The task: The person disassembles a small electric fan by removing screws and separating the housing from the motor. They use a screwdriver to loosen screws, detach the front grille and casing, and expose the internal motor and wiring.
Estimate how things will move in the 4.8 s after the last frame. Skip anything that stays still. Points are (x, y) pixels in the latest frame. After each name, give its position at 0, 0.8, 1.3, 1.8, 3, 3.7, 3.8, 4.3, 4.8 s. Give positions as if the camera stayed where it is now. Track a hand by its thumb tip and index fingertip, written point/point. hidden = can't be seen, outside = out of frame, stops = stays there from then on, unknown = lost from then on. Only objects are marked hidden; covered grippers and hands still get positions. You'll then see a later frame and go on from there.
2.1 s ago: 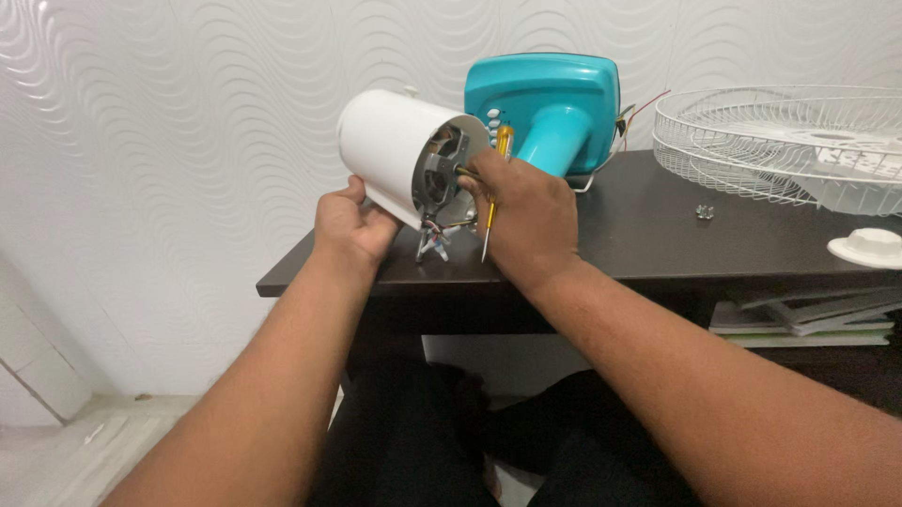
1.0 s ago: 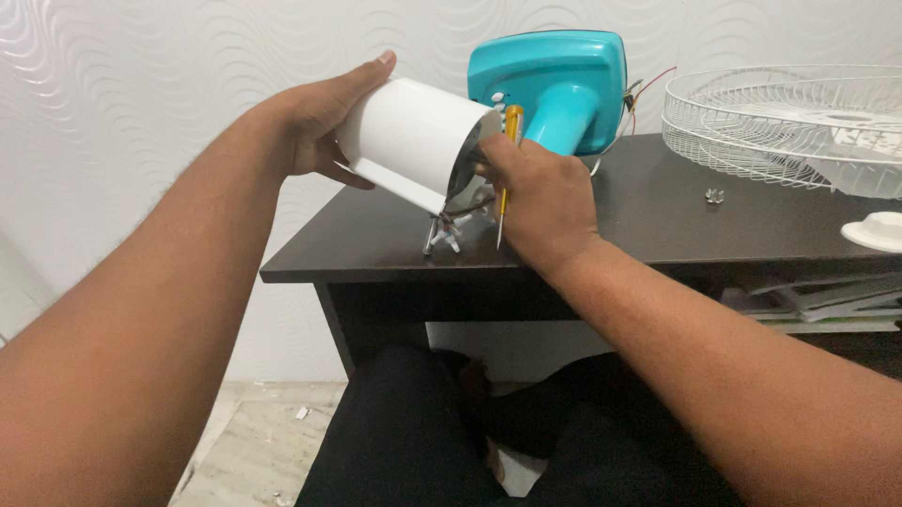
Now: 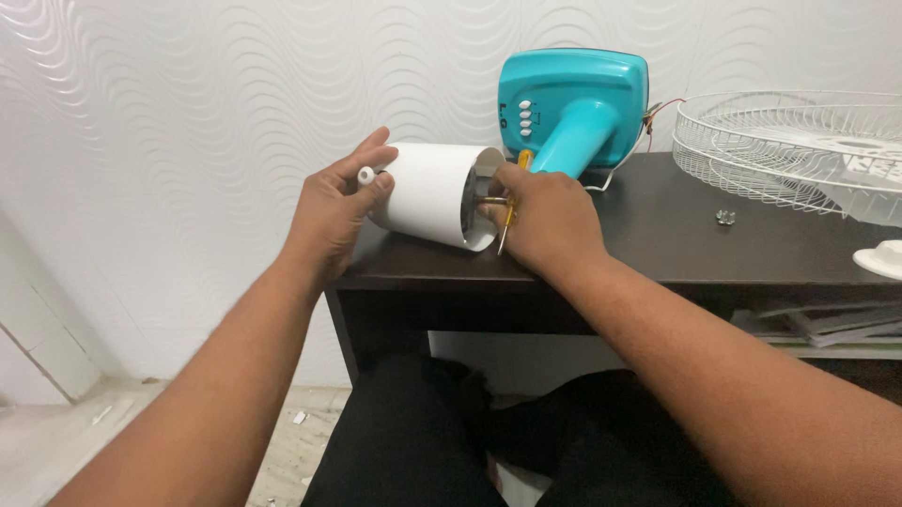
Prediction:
white plastic motor housing: (430, 192) (429, 185) (445, 189) (442, 185) (416, 177) (413, 176) (415, 178) (412, 179) (403, 168)
gray metal fan motor: (472, 201) (473, 197) (500, 191) (495, 191) (460, 193) (457, 182) (459, 186) (455, 186) (461, 182)
yellow-handled screwdriver: (513, 203) (619, 186) (613, 206) hidden (623, 215) stops
left hand: (391, 179)/(397, 155) (390, 172)/(388, 173) (409, 185)/(401, 185) (413, 198)/(358, 172) (453, 225)/(338, 133) (448, 215)/(331, 132) (450, 219)/(335, 132) (442, 214)/(330, 130) (446, 213)/(325, 114)
right hand: (484, 210)/(500, 195) (576, 196)/(610, 181) (599, 219)/(631, 190) (627, 208)/(626, 185) (453, 225)/(478, 170) (444, 220)/(475, 160) (444, 221)/(479, 160) (439, 215)/(479, 161) (441, 213)/(477, 154)

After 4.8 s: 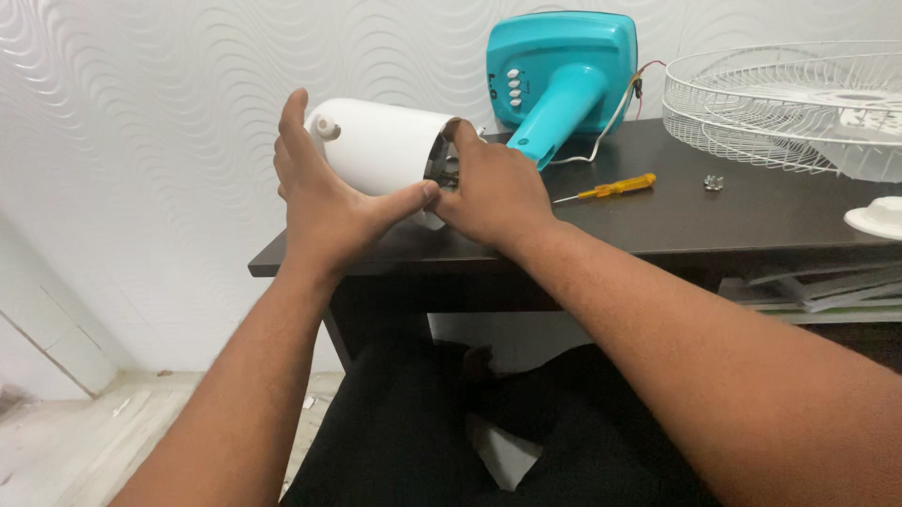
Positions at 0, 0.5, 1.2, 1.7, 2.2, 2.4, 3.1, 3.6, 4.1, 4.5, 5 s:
white plastic motor housing: (381, 149) (381, 139) (374, 157) (373, 154) (319, 151) (267, 148) (291, 80) (309, 95) (335, 71) (428, 74) (428, 74)
gray metal fan motor: (443, 161) (446, 154) (433, 163) (430, 164) (408, 170) (406, 172) (420, 169) (425, 170) (425, 165) (424, 172) (421, 176)
left hand: (428, 194)/(295, 97) (429, 189)/(306, 84) (424, 194)/(318, 131) (420, 191)/(294, 112) (363, 176)/(241, 111) (309, 159)/(175, 122) (228, 103)/(278, 132) (261, 127)/(289, 157) (315, 112)/(291, 105) (392, 144)/(363, 101) (382, 149)/(374, 146)
right hand: (424, 194)/(459, 130) (425, 183)/(462, 121) (421, 201)/(453, 131) (417, 201)/(459, 135) (397, 204)/(454, 140) (400, 206)/(454, 144) (413, 206)/(469, 146) (414, 205)/(472, 149) (402, 189)/(434, 67) (426, 168)/(442, 138) (427, 170)/(442, 144)

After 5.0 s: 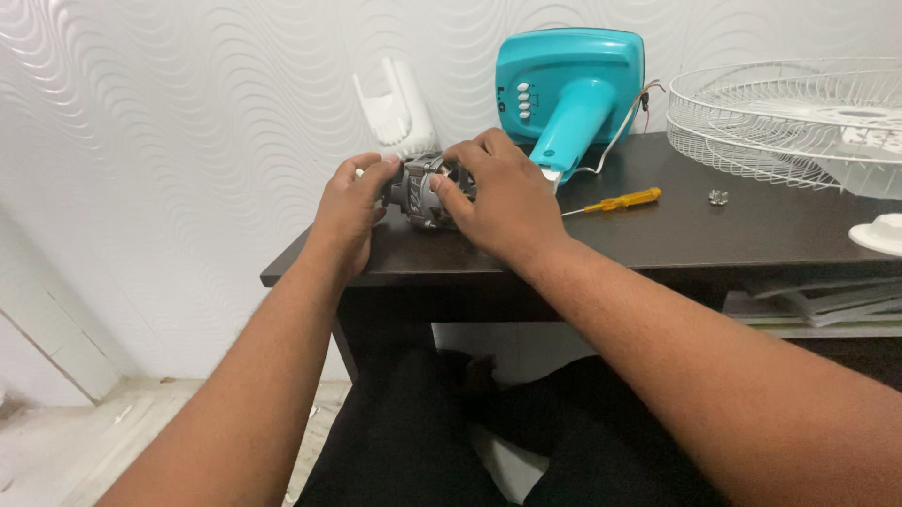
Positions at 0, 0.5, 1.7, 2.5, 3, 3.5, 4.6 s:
white plastic motor housing: (396, 110) (235, 79) (308, 98) (394, 89) (429, 94) (787, 34) hidden
gray metal fan motor: (428, 190) (327, 144) (427, 191) (427, 191) (427, 191) (433, 186) (434, 194)
left hand: (391, 162)/(382, 158) (248, 36)/(202, 49) (232, 107)/(283, 96) (310, 119)/(363, 88) (310, 114)/(368, 102) (395, 146)/(401, 149) (399, 160)/(406, 176)
right hand: (435, 185)/(450, 160) (346, 140)/(363, 99) (488, 129)/(524, 107) (423, 189)/(474, 88) (504, 122)/(510, 143) outside unknown

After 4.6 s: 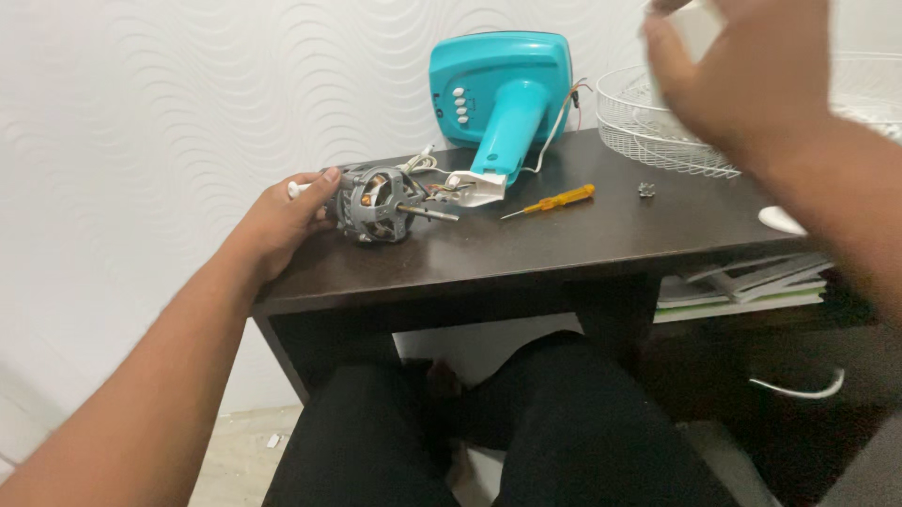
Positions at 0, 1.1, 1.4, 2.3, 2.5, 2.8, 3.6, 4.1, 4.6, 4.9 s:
gray metal fan motor: (372, 204) (177, 152) (108, 42) (360, 189) (367, 192) stops
yellow-handled screwdriver: (551, 201) (551, 201) (638, 119) (544, 193) (543, 199) (532, 195) (530, 188) (528, 185) (528, 185) (530, 193)
left hand: (336, 168)/(348, 182) (90, 121)/(52, 100) (2, 30)/(17, 25) (326, 167)/(322, 164) (333, 166)/(332, 170) (333, 166)/(333, 171) stops

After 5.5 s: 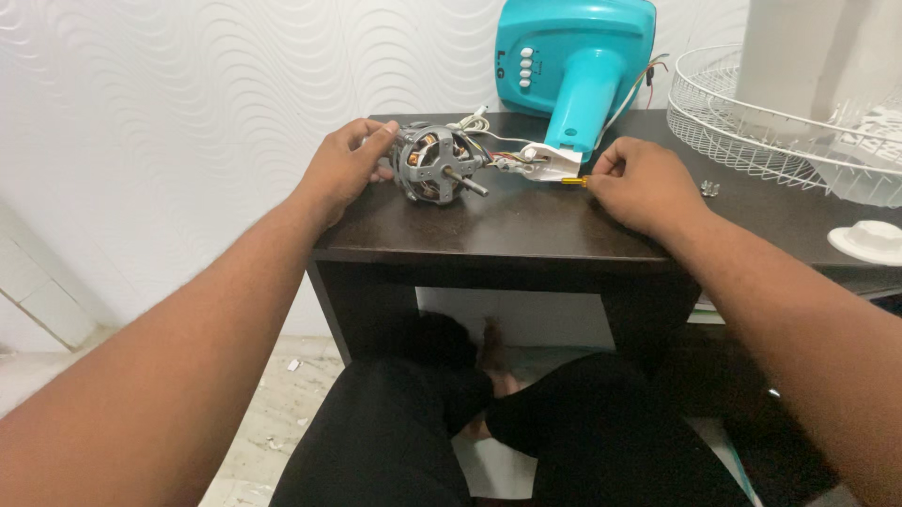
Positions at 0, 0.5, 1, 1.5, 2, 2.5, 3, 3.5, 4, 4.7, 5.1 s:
gray metal fan motor: (433, 163) (435, 162) (436, 161) (423, 158) (466, 172) (480, 179) (484, 168) (470, 169) (473, 174) stops
yellow-handled screwdriver: (578, 182) (579, 179) (578, 179) (573, 174) (592, 161) (602, 163) (544, 173) (493, 178) (492, 185) stops
left hand: (395, 126)/(396, 138) (400, 122)/(393, 138) (403, 133)/(371, 165) (380, 128)/(366, 138) (429, 168)/(404, 184) (480, 231)/(462, 138) (484, 220)/(462, 130) (480, 213)/(469, 178) stops
right hand: (596, 182)/(606, 180) (594, 181)/(606, 177) (595, 180)/(605, 179) (592, 175)/(603, 178) (612, 154)/(617, 162) (622, 154)/(625, 160) (566, 174)/(555, 185) (514, 170)/(482, 181) (506, 176)/(477, 183) (511, 178)/(489, 185) (511, 186)/(493, 187)

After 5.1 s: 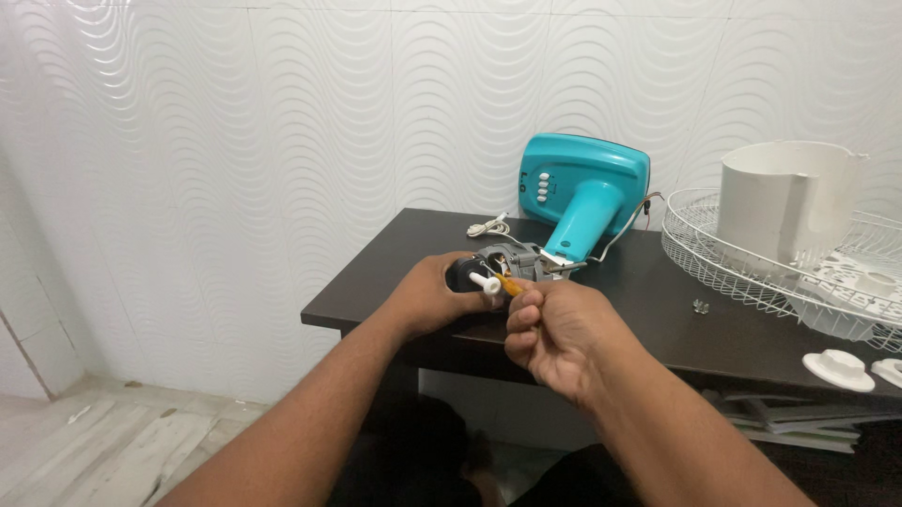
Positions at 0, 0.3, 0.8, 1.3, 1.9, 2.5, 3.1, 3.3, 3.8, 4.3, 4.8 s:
gray metal fan motor: (495, 273) (485, 271) (480, 270) (476, 273) (482, 274) (488, 276) stops
yellow-handled screwdriver: (512, 286) (518, 273) (511, 283) (512, 278) (498, 268) (525, 271) (528, 279) (530, 276) (530, 277) (529, 268) (530, 267)
left hand: (499, 305)/(488, 269) (498, 305)/(487, 270) (494, 302)/(484, 266) (461, 256)/(476, 248) (461, 283)/(481, 251) (474, 294)/(480, 253) stops
right hand: (529, 286)/(514, 285) (512, 265)/(525, 273) (493, 273)/(509, 272) (500, 272)/(511, 267) (502, 261)/(515, 275) (509, 266)/(520, 266) (511, 268)/(516, 264) (521, 265)/(529, 285) (514, 269)/(526, 272) (516, 269)/(518, 261) (512, 266)/(518, 254)

